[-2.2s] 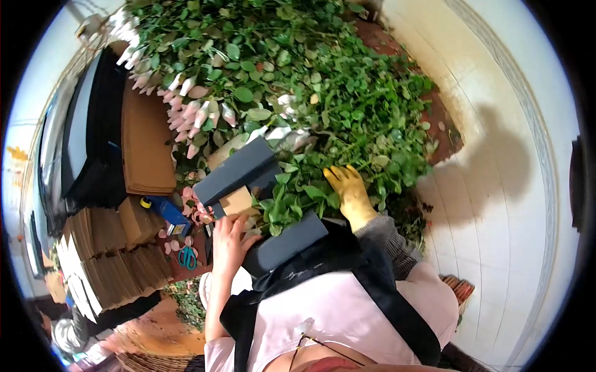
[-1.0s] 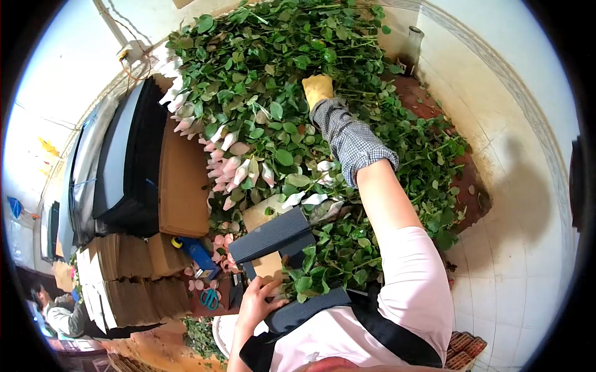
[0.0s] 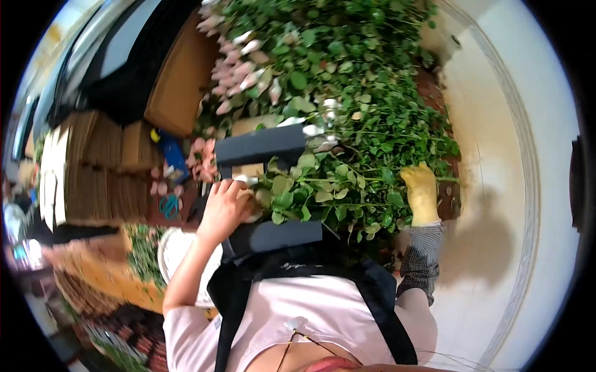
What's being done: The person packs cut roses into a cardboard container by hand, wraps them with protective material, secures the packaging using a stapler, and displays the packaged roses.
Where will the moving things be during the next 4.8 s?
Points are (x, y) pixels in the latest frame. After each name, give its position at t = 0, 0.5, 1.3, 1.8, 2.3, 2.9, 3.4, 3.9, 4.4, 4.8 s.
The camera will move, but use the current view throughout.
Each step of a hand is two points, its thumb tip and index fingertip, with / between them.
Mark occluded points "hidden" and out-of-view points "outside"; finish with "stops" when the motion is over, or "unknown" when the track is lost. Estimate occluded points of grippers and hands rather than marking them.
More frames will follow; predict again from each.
long-stemmed pink rose: hidden hidden (301, 39) (335, 172) (327, 182) (327, 173) (327, 173) (327, 173) hidden hidden
long-stemmed pink rose: hidden hidden hidden hidden hidden (333, 54) (354, 57) (358, 52) (334, 164) (314, 162)
white mesh bud sleeve: hidden hidden (189, 57) (236, 172) hidden hidden hidden hidden hidden hidden
white mesh bud sleeve: hidden hidden hidden hidden hidden hidden (258, 25) (233, 17) (227, 166) (190, 171)
left hand: (247, 210)/(247, 198) (245, 207)/(247, 181) (247, 209)/(247, 179) (245, 209)/(246, 183) (245, 205)/(244, 189) (244, 206)/(242, 189) (245, 208)/(242, 190) (247, 207)/(244, 186) (249, 205)/(244, 181) (251, 206)/(241, 181)
right hand: (407, 177)/(403, 175) (397, 137)/(399, 119) (319, 38)/(314, 39) (361, 169)/(358, 170) (352, 183)/(349, 179) (383, 72)/(384, 62) (406, 81)/(410, 81) (515, 157)/(519, 147) (465, 182)/(464, 178) (448, 171)/(458, 156)

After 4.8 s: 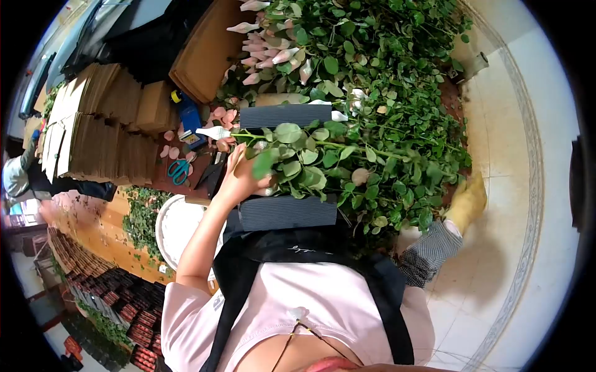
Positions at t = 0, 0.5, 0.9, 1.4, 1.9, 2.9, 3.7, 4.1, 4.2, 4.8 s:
long-stemmed pink rose: (335, 147) (332, 128) (342, 145) (336, 155) (336, 155) (336, 155) (341, 147) (340, 143) (340, 143) (323, 140)
white mesh bud sleeve: hidden hidden hidden (258, 160) (258, 160) (232, 161) hidden hidden hidden hidden
white mesh bud sleeve: hidden hidden hidden (262, 149) (262, 149) (262, 149) (257, 142) (230, 146) (243, 153) hidden
white mesh bud sleeve: (214, 133) (226, 111) (259, 136) (266, 135) (266, 135) (266, 135) (266, 135) (266, 135) (266, 135) hidden
left hand: (266, 180)/(260, 154) (267, 178)/(265, 153) (263, 178)/(267, 155) (256, 174)/(252, 150) (258, 186)/(251, 187) (243, 157)/(232, 154) (260, 145)/(253, 140) (219, 139)/(216, 144) (253, 145)/(241, 146) (158, 224)/(144, 220)
right hand: (463, 178)/(474, 165) (376, 144)/(355, 122) (380, 160)/(370, 146) (386, 166)/(401, 141) (281, 190)/(283, 184) (280, 162)/(287, 157) (293, 151)/(297, 154) (290, 146)/(293, 150) (290, 150)/(294, 152) (285, 150)/(285, 142)

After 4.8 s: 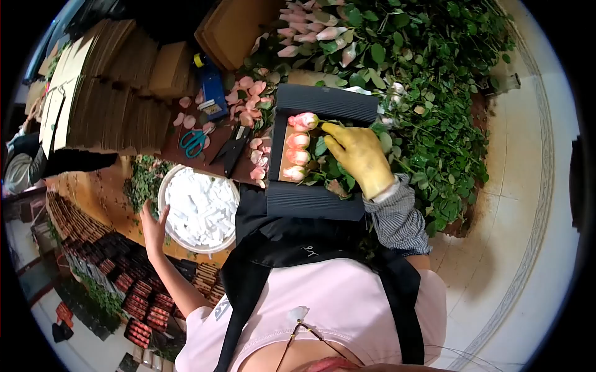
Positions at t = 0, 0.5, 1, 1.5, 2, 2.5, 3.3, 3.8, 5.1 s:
small brown cardboard piece: hidden hidden hidden hidden hidden (178, 66) (173, 65) (168, 60) (298, 150)
left hand: (167, 201)/(150, 195) (275, 162)/(274, 158) (277, 168)/(276, 161) (292, 180)/(295, 163) (292, 140)/(281, 126) (297, 141)/(286, 128) (177, 71)/(158, 65) (182, 79)/(163, 67) (304, 176)/(311, 133)
right hand: (326, 140)/(327, 131) (301, 173)/(313, 168) (300, 182)/(312, 166) (308, 154)/(313, 145) (309, 148)/(313, 137) (304, 135)/(306, 121) (315, 144)/(316, 121) (299, 162)/(304, 152) (328, 217)/(323, 202)

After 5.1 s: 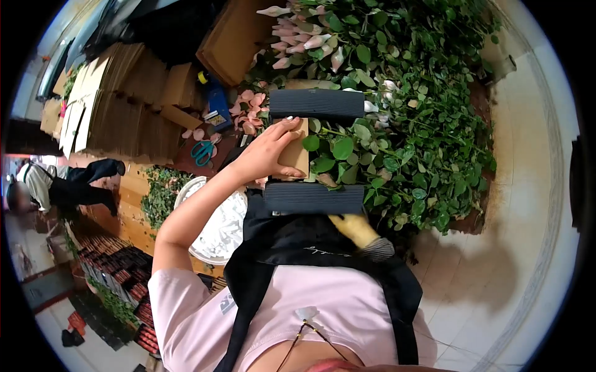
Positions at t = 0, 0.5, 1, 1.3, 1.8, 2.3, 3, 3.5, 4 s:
black corrugated wrapping sheet: (315, 152) (304, 152) (311, 141) (314, 140) (320, 140) (318, 142) (309, 151) (312, 149) (296, 147)
small brown cardboard piece: (292, 149) (296, 139) (295, 127) (297, 125) (297, 125) (297, 125) hidden hidden hidden
left hand: (299, 172)/(302, 131) (292, 156)/(300, 133) (289, 142)/(296, 124) (294, 172)/(305, 139) (293, 175)/(305, 141) (294, 174)/(306, 141) (292, 167)/(283, 133) (293, 161)/(282, 146) (236, 161)/(224, 147)
right hand: (328, 212)/(322, 198) (318, 173)/(322, 130) (312, 146)/(321, 141) (329, 135)/(330, 123) (399, 174)/(398, 164) (399, 148)/(398, 131) (322, 147)/(324, 143) (349, 151)/(348, 128) (302, 159)/(293, 143)

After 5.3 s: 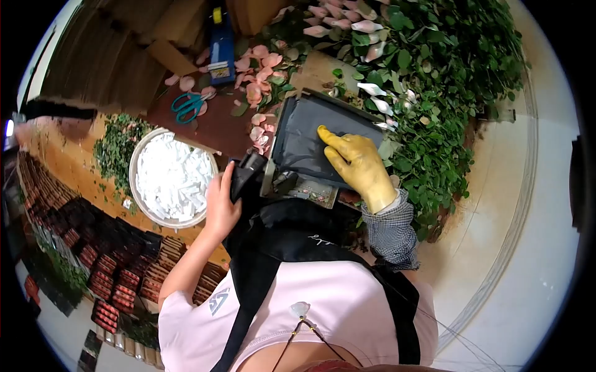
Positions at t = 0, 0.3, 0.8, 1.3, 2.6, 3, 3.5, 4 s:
black stapler: (245, 175) (253, 174) (244, 141) (270, 104) (372, 179) (366, 177) (415, 218) (319, 173)
left hand: (234, 194)/(233, 160) (227, 174)/(248, 152) (230, 152)/(244, 129) (270, 102)/(269, 115) (333, 156)/(344, 150) (338, 156)/(346, 150) (379, 179)/(385, 176) (336, 200)/(327, 162)
right hand: (329, 150)/(322, 132) (328, 151)/(322, 131) (329, 148)/(322, 130) (329, 145)/(322, 129) (371, 208)/(371, 215) (364, 199)/(357, 196) (408, 232)/(406, 218) (318, 219)/(328, 181)

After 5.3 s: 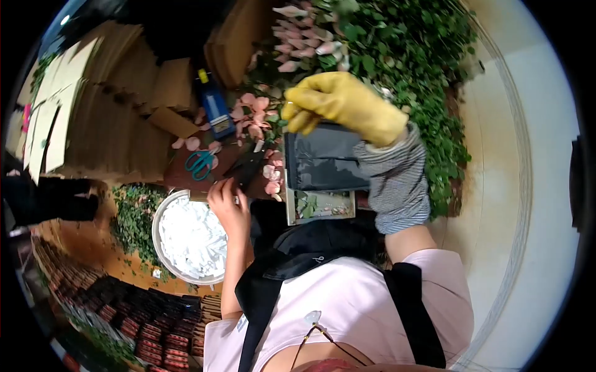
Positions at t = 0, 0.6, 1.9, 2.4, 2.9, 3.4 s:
black corrugated wrapping sheet: (326, 155) (326, 155) (326, 155) (326, 157) (314, 156) (300, 150)
strip of clear tape: hidden hidden (326, 144) (385, 150) (361, 191) (355, 160)
left hand: (239, 190)/(232, 180) (230, 169)/(226, 160) (352, 90)/(347, 94) (389, 167)/(386, 120) (371, 173)/(381, 152) (353, 170)/(357, 140)
right hand: (283, 99)/(285, 117) (215, 89)/(224, 81) (376, 176)/(365, 187) (422, 167)/(410, 174) (375, 202)/(367, 206) (356, 197)/(357, 189)

